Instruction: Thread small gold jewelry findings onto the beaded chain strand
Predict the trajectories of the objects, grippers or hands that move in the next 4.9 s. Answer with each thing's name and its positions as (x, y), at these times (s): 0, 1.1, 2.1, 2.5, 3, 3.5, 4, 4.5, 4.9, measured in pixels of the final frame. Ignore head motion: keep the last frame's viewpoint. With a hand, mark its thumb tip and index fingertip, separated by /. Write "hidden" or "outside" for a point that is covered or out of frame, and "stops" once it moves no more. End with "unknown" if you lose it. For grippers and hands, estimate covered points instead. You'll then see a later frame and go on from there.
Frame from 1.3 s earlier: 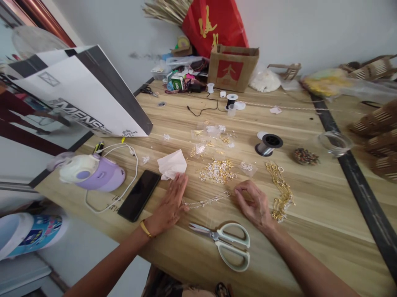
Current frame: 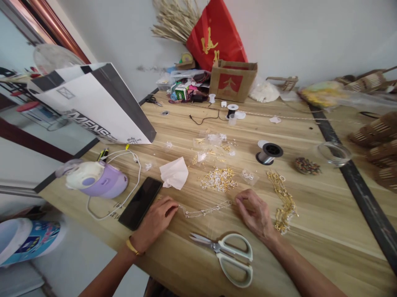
beaded chain strand: (208, 210) (207, 212) (207, 212) (213, 212) (216, 211) stops
left hand: (177, 207)/(179, 208) (176, 207)/(179, 210) (180, 207)/(181, 211) (226, 194)/(223, 194) (232, 194)/(228, 192) (230, 196)/(230, 192) (232, 198)/(232, 194) stops

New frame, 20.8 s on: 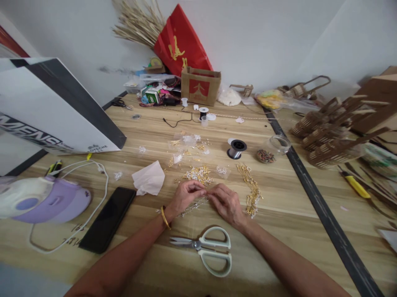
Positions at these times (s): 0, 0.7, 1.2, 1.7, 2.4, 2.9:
left hand: (207, 193)/(205, 190) (210, 192)/(214, 194) (215, 187)/(216, 191) (203, 185)/(205, 186) (205, 184)/(208, 186) (197, 178)/(199, 179)
right hand: (210, 196)/(207, 196) (234, 174)/(232, 178) (236, 176)/(233, 179) (208, 207)/(205, 207) (237, 173)/(235, 176) (233, 175)/(232, 178)

